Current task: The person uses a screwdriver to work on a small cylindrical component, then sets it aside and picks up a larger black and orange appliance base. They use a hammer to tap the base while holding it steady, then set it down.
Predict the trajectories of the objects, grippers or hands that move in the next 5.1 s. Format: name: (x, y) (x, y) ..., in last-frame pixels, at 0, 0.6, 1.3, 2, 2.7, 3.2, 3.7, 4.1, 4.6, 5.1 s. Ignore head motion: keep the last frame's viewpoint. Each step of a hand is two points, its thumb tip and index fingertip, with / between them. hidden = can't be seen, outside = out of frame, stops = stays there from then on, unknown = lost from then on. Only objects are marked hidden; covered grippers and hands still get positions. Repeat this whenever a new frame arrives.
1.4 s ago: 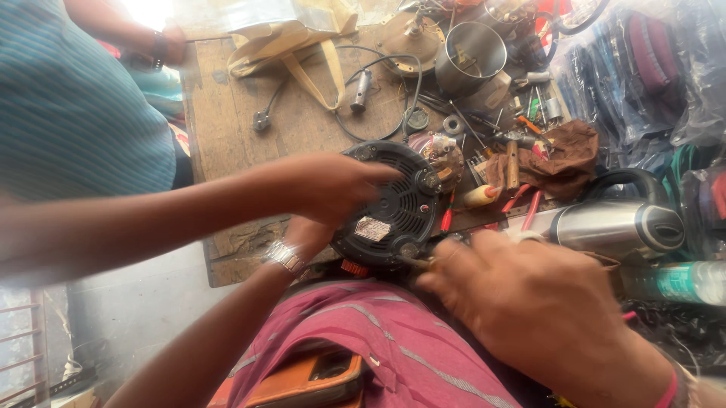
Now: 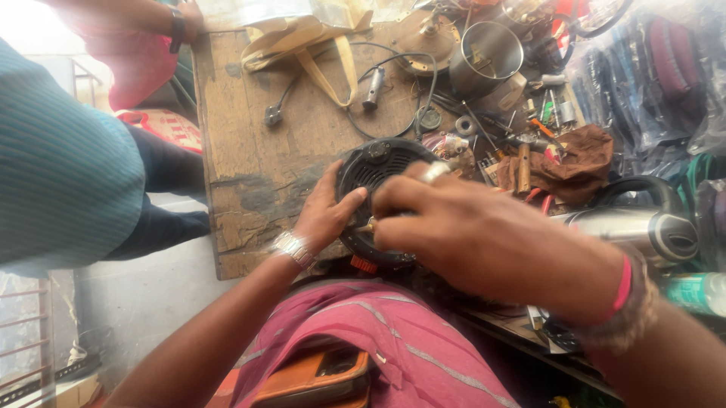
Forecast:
black-handled screwdriver: (380, 224) (380, 225) (371, 240) hidden hidden hidden hidden hidden hidden hidden
left hand: (363, 192)/(337, 160) (364, 206)/(341, 158) (353, 191)/(340, 165) (351, 191)/(345, 163) (369, 198)/(339, 159) (364, 198)/(339, 158) (360, 180)/(340, 145) (372, 201)/(357, 155) (361, 181)/(328, 142) (368, 230)/(380, 215)
right hand: (408, 244)/(380, 238) (332, 233)/(333, 215) (315, 284)/(326, 278) (338, 240)/(318, 221) (357, 231)/(355, 211) (363, 263)/(330, 226) (350, 238)/(363, 192) (354, 219)/(367, 171) (356, 230)/(329, 182) (366, 230)/(328, 182)

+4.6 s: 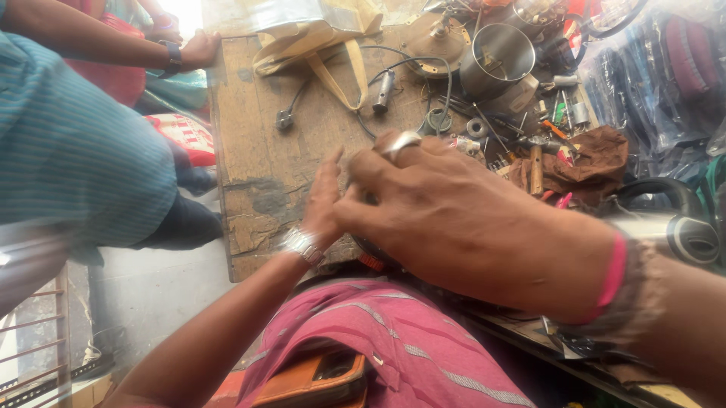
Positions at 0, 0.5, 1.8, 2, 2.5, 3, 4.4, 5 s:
black-handled screwdriver: hidden hidden (565, 224) (626, 237) (475, 236) (472, 234) (539, 139) (475, 124)
left hand: (368, 187)/(335, 148) (374, 236)/(385, 220) (363, 229)/(365, 195) (362, 228)/(362, 202) (360, 208)/(348, 175) (390, 173)/(376, 135) (392, 171)/(393, 129) (391, 171)/(393, 129)
right hand: (359, 237)/(332, 190) (369, 236)/(331, 190) (588, 219)/(605, 197) (690, 205)/(705, 191) (447, 234)/(455, 240) (447, 234)/(453, 238) (529, 148)/(602, 95) (458, 139)/(479, 95)

